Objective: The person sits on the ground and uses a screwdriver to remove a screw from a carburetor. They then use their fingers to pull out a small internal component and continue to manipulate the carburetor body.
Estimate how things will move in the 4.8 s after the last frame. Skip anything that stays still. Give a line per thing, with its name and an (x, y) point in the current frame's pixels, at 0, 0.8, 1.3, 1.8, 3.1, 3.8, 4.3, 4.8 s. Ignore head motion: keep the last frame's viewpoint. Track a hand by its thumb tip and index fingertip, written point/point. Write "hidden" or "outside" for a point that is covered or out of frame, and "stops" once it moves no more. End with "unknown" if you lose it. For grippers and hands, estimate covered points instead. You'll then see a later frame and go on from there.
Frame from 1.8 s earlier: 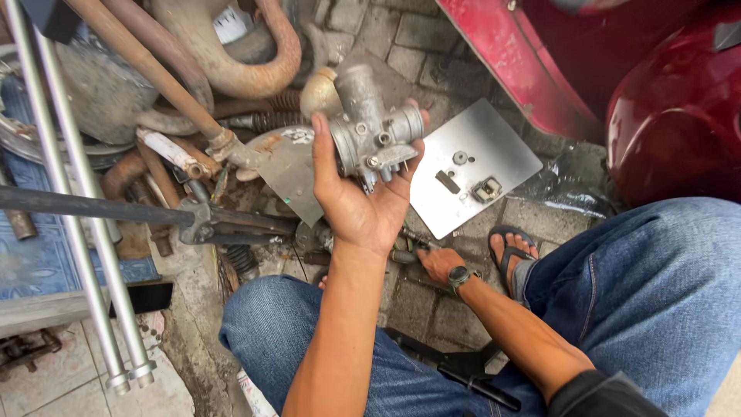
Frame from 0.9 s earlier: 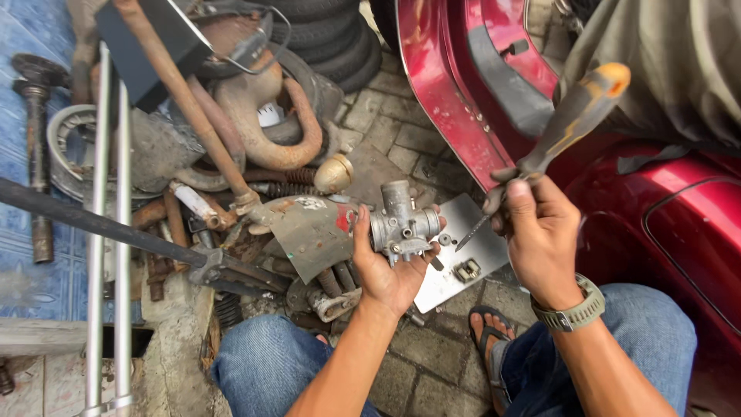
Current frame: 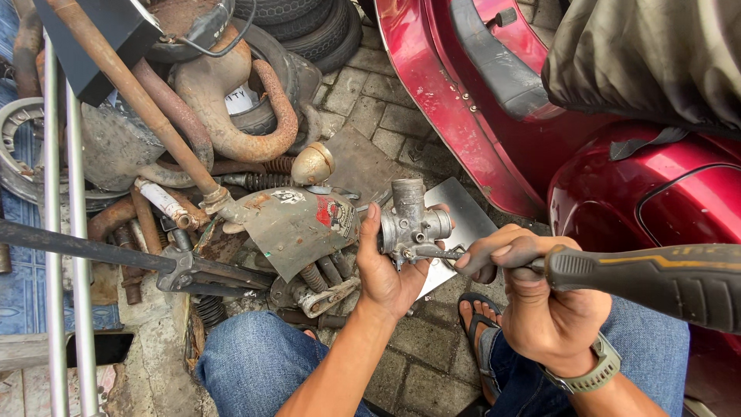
silver carburetor body: (411, 226) (423, 231) (428, 232) (434, 237) (429, 235) (433, 240) (431, 236) (421, 229)
black and orange screwdriver: (579, 269) (565, 283) (563, 285) (561, 270) (560, 234) (555, 194) (582, 190) (650, 164)
left hand: (373, 206)/(421, 199) (388, 202)/(437, 209) (393, 202)/(441, 212) (405, 209)/(449, 231) (401, 206)/(436, 226) (405, 210)/(442, 238) (402, 208)/(441, 221) (391, 202)/(428, 213)
right hand: (525, 268)/(507, 260) (506, 279)/(478, 275) (507, 280)/(478, 275) (473, 261)/(468, 273) (473, 242)/(480, 243) (464, 232)/(467, 225) (483, 222)/(470, 237) (531, 191)/(548, 197)

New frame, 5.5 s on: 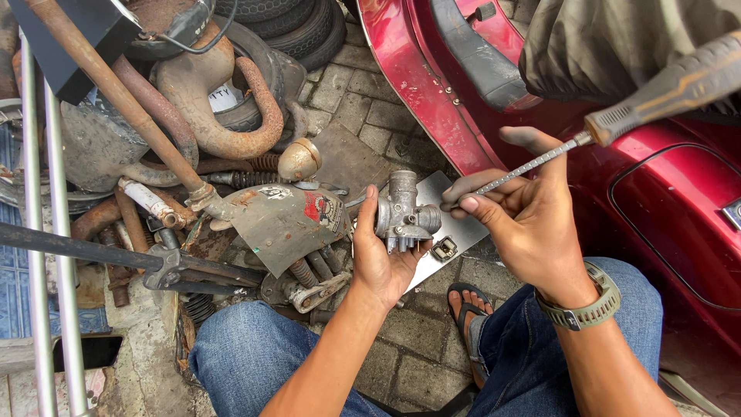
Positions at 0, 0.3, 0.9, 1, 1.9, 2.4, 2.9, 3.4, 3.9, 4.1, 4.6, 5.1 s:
black and orange screwdriver: (608, 125) (577, 89) (569, 165) (564, 171) (542, 198) (549, 182) (551, 183) (555, 177) (553, 177) (549, 168) (553, 162) (584, 178)
left hand: (369, 188)/(409, 197) (371, 189)/(411, 199) (375, 189)/(421, 202) (376, 187)/(424, 209) (381, 194)/(418, 207) (382, 192)/(421, 209) (383, 194)/(423, 200) (383, 193)/(423, 199) (384, 195)/(418, 204) (384, 195)/(416, 203) (376, 194)/(415, 196) (372, 196)/(389, 176)
right hand: (465, 198)/(503, 142) (476, 192)/(505, 183) (459, 213)/(474, 207) (459, 214)/(463, 209) (451, 218)/(450, 227) (453, 212)/(446, 218) (457, 217)/(447, 208) (454, 214)/(444, 210) (447, 213)/(450, 211) (447, 210)/(460, 212) (449, 203)/(461, 210) (486, 200)/(484, 203)

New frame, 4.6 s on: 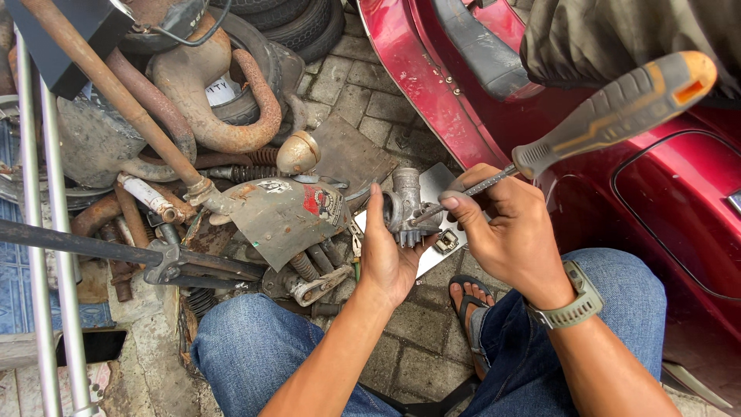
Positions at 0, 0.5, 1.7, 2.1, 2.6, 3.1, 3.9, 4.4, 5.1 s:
silver carburetor body: (406, 210) (400, 201) (391, 199) (336, 168) (340, 170) (350, 179) (356, 194) (370, 201) (375, 211)
black and orange screwdriver: (550, 148) (580, 163) (543, 196) (425, 109) (400, 223) (399, 233) stops
small dark flat strip: hidden hidden hidden (410, 223) (410, 223) (410, 223) (411, 199) (422, 126) (435, 223)
left hand: (373, 186)/(413, 188) (369, 188)/(387, 167) (361, 193)/(379, 171) (306, 161)/(328, 146) (312, 153)/(320, 144) (318, 169)/(337, 148) (325, 185)/(343, 161) (344, 178)/(370, 161) (351, 200)/(373, 172)
right hand: (446, 194)/(458, 201) (483, 190)/(481, 193) (448, 223)/(447, 219) (411, 171)/(424, 164) (406, 253)/(413, 252) (417, 231)/(417, 221) (411, 202)/(411, 206) (418, 125)/(426, 133) (435, 211)/(438, 206)

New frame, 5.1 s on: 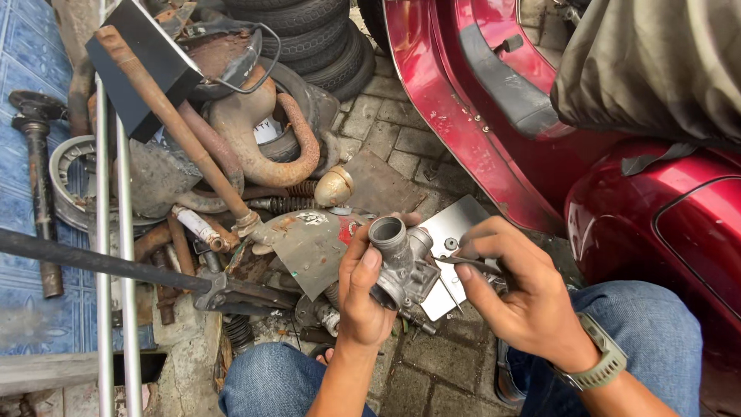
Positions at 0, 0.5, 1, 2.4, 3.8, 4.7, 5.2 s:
silver carburetor body: (399, 264) (410, 268) (421, 274) (421, 276) (426, 278) (429, 279) (423, 275)
small dark flat strip: (461, 262) (441, 272) (442, 272) (442, 274) (431, 277) (434, 276) (430, 270)
left hand: (375, 255)/(396, 223) (391, 267)/(406, 225) (403, 276)/(415, 238) (397, 276)/(411, 234) (406, 281)/(420, 240) (409, 277)/(423, 238) (405, 279)/(416, 239)
right hand: (461, 267)/(464, 260) (447, 285)/(445, 269) (463, 280)/(460, 276) (483, 280)/(469, 277) (497, 285)/(459, 282) (475, 284)/(463, 274) (466, 291)/(456, 275)

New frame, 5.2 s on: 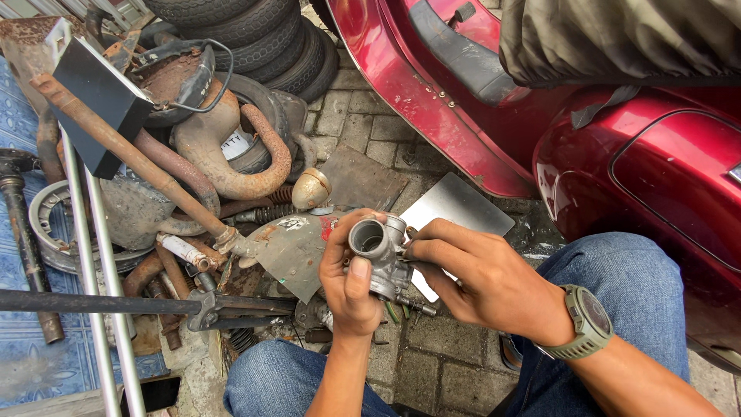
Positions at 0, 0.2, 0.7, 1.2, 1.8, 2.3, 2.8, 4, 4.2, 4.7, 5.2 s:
small dark flat strip: (408, 256) (413, 261) (409, 262) (421, 266) (411, 264) (414, 258) (416, 267) (417, 281) (421, 280) (408, 287) (409, 293)
left hand: (360, 262)/(372, 224) (372, 266)/(377, 230) (369, 276)/(375, 235) (346, 278)/(362, 237) (357, 279)/(361, 236) (369, 278)/(372, 236) (360, 286)/(363, 243) (353, 275)/(369, 236) (361, 276)/(372, 237) (336, 278)/(366, 238) (338, 297)/(371, 242)
right hand: (422, 267)/(410, 253) (423, 268)/(412, 257) (431, 261)/(411, 258) (432, 264)/(423, 264) (421, 268)/(413, 259) (438, 267)/(421, 269) (437, 268)/(432, 276) (412, 283)/(408, 272) (417, 280)/(413, 270) (410, 296)/(405, 282) (416, 297)/(412, 285)

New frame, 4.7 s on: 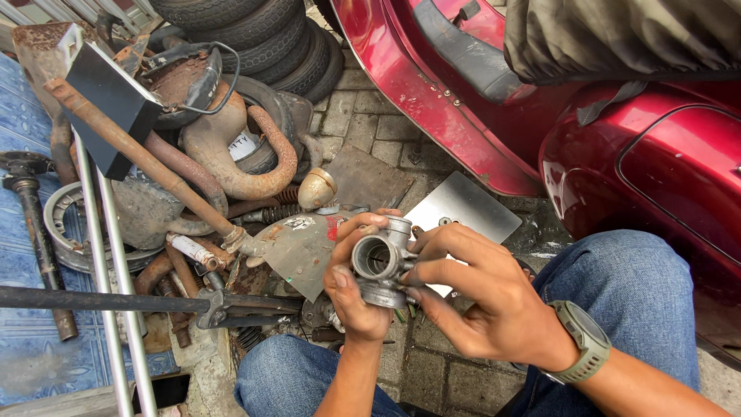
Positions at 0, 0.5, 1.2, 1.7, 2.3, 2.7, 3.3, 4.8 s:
silver carburetor body: (382, 262) (383, 265) (389, 252) (388, 254) (387, 250) (386, 249) (386, 245) (394, 249)
small dark flat strip: (411, 284) (412, 289) (436, 249) (436, 236) (435, 251) (430, 249) (433, 226) (440, 214)
left hand: (340, 275)/(370, 236) (342, 293)/(374, 239) (422, 260)/(372, 211) (418, 259)/(370, 217) (427, 259)/(368, 215) (429, 257)/(353, 203) (411, 249)/(366, 207) (420, 249)/(373, 208)
right hand: (414, 293)/(408, 279) (419, 293)/(415, 282) (455, 262)/(428, 258) (452, 279)/(426, 264) (445, 257)/(445, 253) (446, 248)/(436, 249) (443, 276)/(417, 263) (450, 275)/(426, 254)

